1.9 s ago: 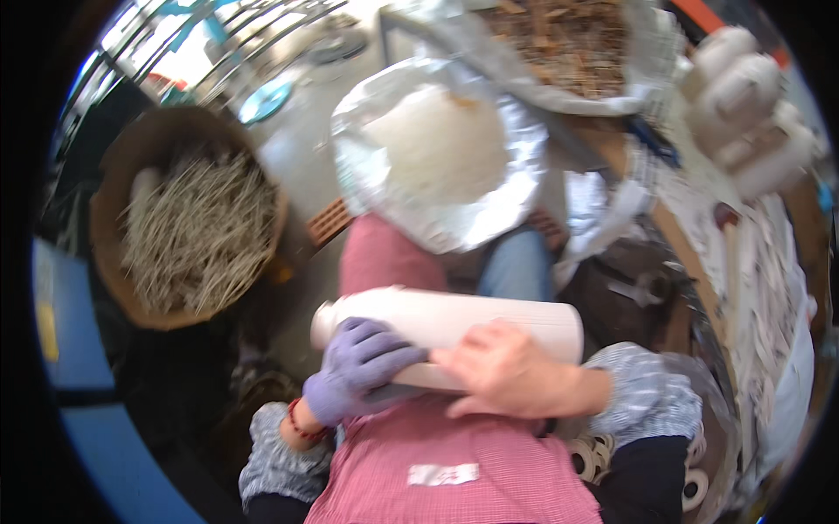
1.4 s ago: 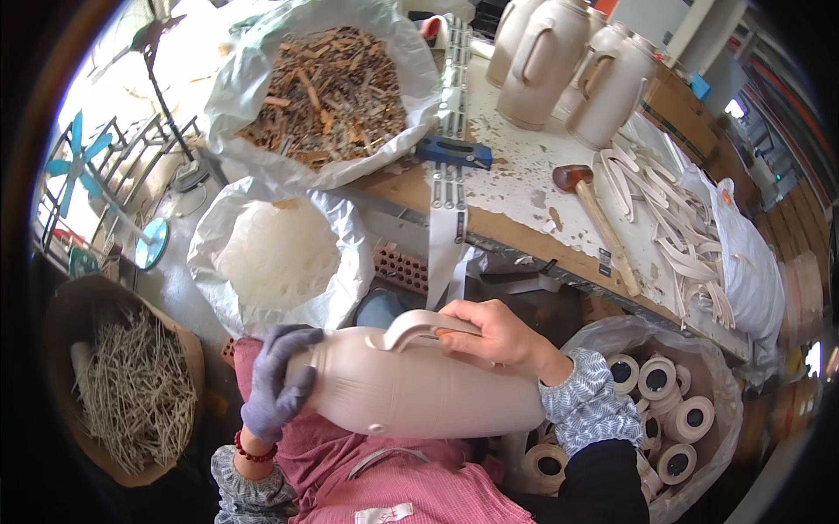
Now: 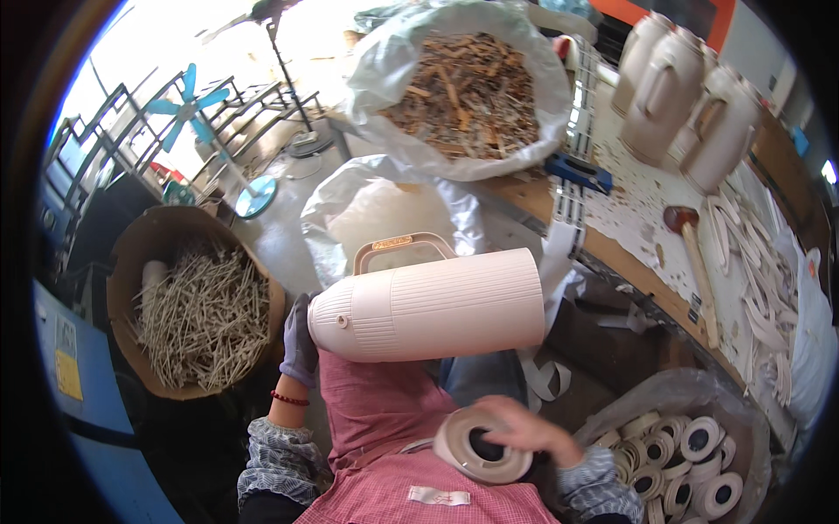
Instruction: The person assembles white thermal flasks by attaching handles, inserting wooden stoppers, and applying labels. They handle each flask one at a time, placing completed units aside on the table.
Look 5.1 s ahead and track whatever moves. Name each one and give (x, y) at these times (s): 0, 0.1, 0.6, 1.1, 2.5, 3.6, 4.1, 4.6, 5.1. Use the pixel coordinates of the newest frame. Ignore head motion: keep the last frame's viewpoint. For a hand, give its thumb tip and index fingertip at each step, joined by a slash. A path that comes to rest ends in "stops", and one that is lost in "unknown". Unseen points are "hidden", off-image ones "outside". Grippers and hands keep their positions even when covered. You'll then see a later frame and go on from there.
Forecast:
white thermal flask: (426, 308) (397, 305) (362, 343) (377, 356) (433, 373) (401, 390) (375, 439) (383, 446) (350, 407)
round flask base cap: (482, 444) (448, 446) (496, 312) (473, 335) hidden hidden hidden hidden hidden
white U-shaped carry handle: hidden hidden hidden hidden hidden (423, 199) (383, 300) (395, 294) (242, 327)
copper handle trim strip: (391, 242) (353, 247) (311, 291) hidden hidden hidden hidden hidden hidden
left hand: (297, 299)/(319, 294) (273, 316)/(293, 310) (250, 358)/(275, 356) (287, 351)/(306, 346) (419, 435)/(394, 440) (377, 299)/(374, 293) (373, 404)/(377, 390) (371, 377)/(383, 375) (258, 351)/(287, 342)
right hand: (485, 438)/(477, 405) (445, 445)/(436, 422) (524, 329)/(513, 295) (468, 394)/(472, 359) (737, 321)/(739, 327) (459, 317)/(452, 303) (454, 379)/(445, 363) (462, 376)/(453, 365) (392, 337)/(386, 278)

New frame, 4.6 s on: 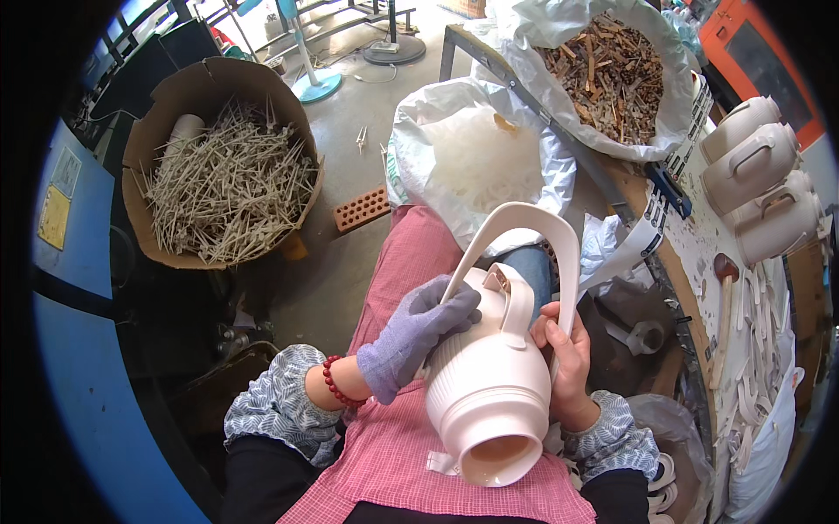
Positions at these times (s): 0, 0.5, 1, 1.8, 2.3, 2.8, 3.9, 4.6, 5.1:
white thermal flask: (488, 373) (500, 315) (768, 194) (753, 168) stops
white U-shaped carry handle: (522, 216) (381, 178) (742, 154) hidden hidden hidden hidden hidden hidden
long stick with orange end: hidden hidden hidden hidden (302, 405) (307, 403) (290, 327) (304, 463) (290, 414)
left hand: (473, 292)/(476, 295) (399, 215)/(426, 219) (455, 274)/(475, 262) (287, 305)/(289, 297) (304, 464)/(294, 464) (320, 402)/(318, 402) (247, 357)/(251, 350) (260, 487)/(253, 498) (225, 399)/(218, 407)
right hand: (552, 321)/(543, 308) (541, 256)/(553, 196) (795, 237)/(804, 234) (648, 242)/(655, 225) (678, 229)/(686, 224) (623, 180)/(620, 168) (514, 177)/(510, 172) (372, 236)/(356, 213) (362, 265)/(345, 258)

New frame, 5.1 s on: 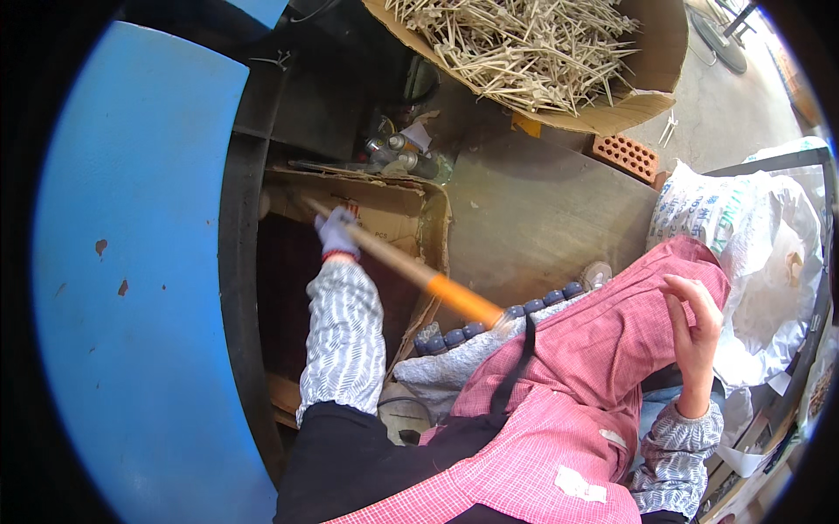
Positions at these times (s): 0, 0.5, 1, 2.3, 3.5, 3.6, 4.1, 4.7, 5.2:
white thermal flask: hidden hidden (292, 357) (698, 394) (700, 400) (699, 400) (701, 401) (715, 413) (730, 304)
long stick with orange end: (400, 262) (377, 234) (393, 243) hidden hidden hidden hidden (579, 398) (579, 398)
left hand: (347, 206)/(329, 205) (312, 225)/(293, 235) (358, 230)/(339, 234) (753, 341)/(767, 276) (736, 355)/(768, 341) (731, 361)/(766, 342) (715, 376)/(769, 346) unknown
right hand: (672, 298)/(670, 277) (691, 312)/(693, 290) (688, 301)/(688, 276) (726, 410)/(764, 376) (721, 402)/(717, 400) (721, 400)/(716, 397) (716, 386)/(717, 391) (735, 382)/(735, 359) (737, 289)/(742, 282)

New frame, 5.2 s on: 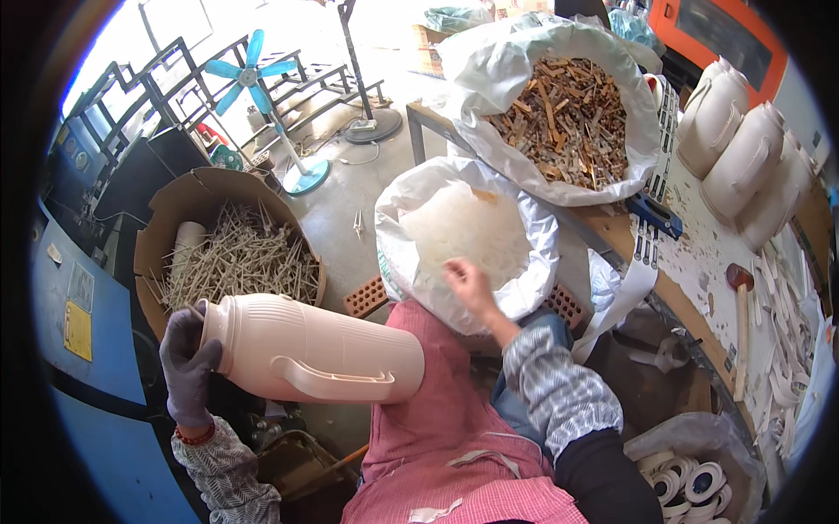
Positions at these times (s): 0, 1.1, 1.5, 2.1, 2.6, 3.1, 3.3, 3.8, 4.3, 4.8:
white thermal flask: (317, 351) (193, 205) (464, 287) (461, 293) (472, 302) (442, 318) (444, 364) (467, 360) (460, 375) (492, 406)
translucent silicone ring: hidden (512, 244) (574, 256) hidden hidden hidden hidden hidden hidden hidden
left hand: (221, 336)/(210, 312) (210, 213)/(191, 198) (469, 309)/(469, 277) (537, 329)/(550, 249) (545, 348)/(572, 291) (377, 233)/(358, 243) (381, 283)/(360, 295) (440, 304)/(435, 287) (426, 327)/(424, 311) (462, 366)/(464, 343)
right hand: (449, 280)/(451, 271) (506, 263)/(511, 258) (568, 263)/(561, 268) (541, 310)/(534, 305) (543, 341)/(539, 333) (627, 248)/(619, 236) (565, 267)/(558, 257) (595, 210)/(590, 202) (648, 219)/(645, 212) (568, 166)/(572, 163)

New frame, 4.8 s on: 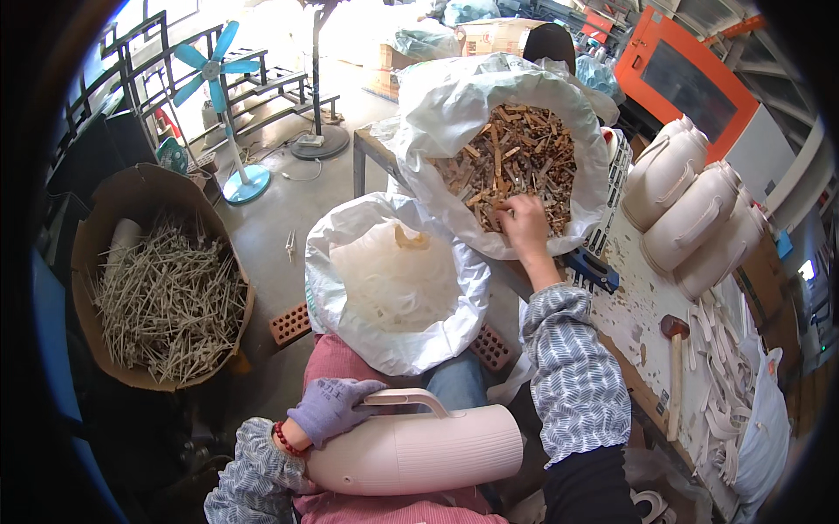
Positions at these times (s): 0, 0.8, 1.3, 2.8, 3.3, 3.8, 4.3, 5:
white thermal flask: (414, 452) (416, 462) (418, 461) (389, 461) (390, 442) (389, 436) (429, 454) (438, 440)
copper handle trim strip: hidden (390, 411) hidden (382, 445) (362, 483) hidden hidden (472, 392)
left hand: (382, 413)/(383, 389) (380, 424)/(388, 405) (393, 411)/(389, 412) (371, 466)/(370, 444) (354, 502)/(349, 473) (365, 487)/(367, 456) (368, 390)/(380, 378) (389, 366)/(394, 368)
right hand: (498, 212)/(503, 210) (405, 418)/(401, 404) (407, 412)/(406, 400) (390, 452)/(381, 438) (374, 492)/(368, 483) (390, 489)/(382, 461) (486, 443)/(493, 426) (607, 482)/(613, 480)

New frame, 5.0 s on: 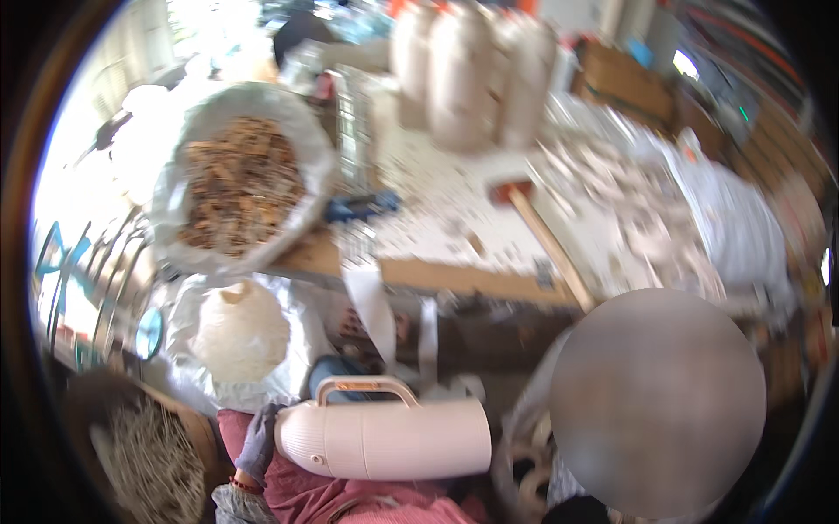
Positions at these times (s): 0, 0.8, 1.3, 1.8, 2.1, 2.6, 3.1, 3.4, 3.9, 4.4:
white thermal flask: (383, 439) (324, 388) (273, 411) (244, 422) (259, 456) (264, 436) (294, 474) (313, 495) (313, 495) (304, 506)
round flask base cap: hidden (400, 332) (329, 345) (307, 367) hidden hidden hidden hidden hidden hidden
white U-shaped carry handle: hidden hidden hidden hidden hidden hidden (575, 171) (197, 193) (259, 353) (230, 412)
copper handle trim strip: (357, 385) (250, 357) hidden hidden hidden hidden hidden hidden hidden hidden
left hand: (266, 409)/(280, 407) (225, 427)/(241, 422) (174, 469)/(177, 460) (153, 472)/(152, 461) (149, 476)/(132, 456) (161, 425)/(158, 403) outside/(253, 507) (248, 364)/(216, 303) (241, 460)/(246, 436) (262, 494)/(264, 485)
right hand: (584, 370)/(590, 364) (404, 369)/(405, 332) (318, 345)/(311, 335) (311, 370)/(306, 352) (319, 402)/(317, 410) (633, 264)/(638, 260) (608, 253)/(606, 241) (272, 388)/(257, 359) (314, 423)/(302, 400) (301, 462)/(289, 443)

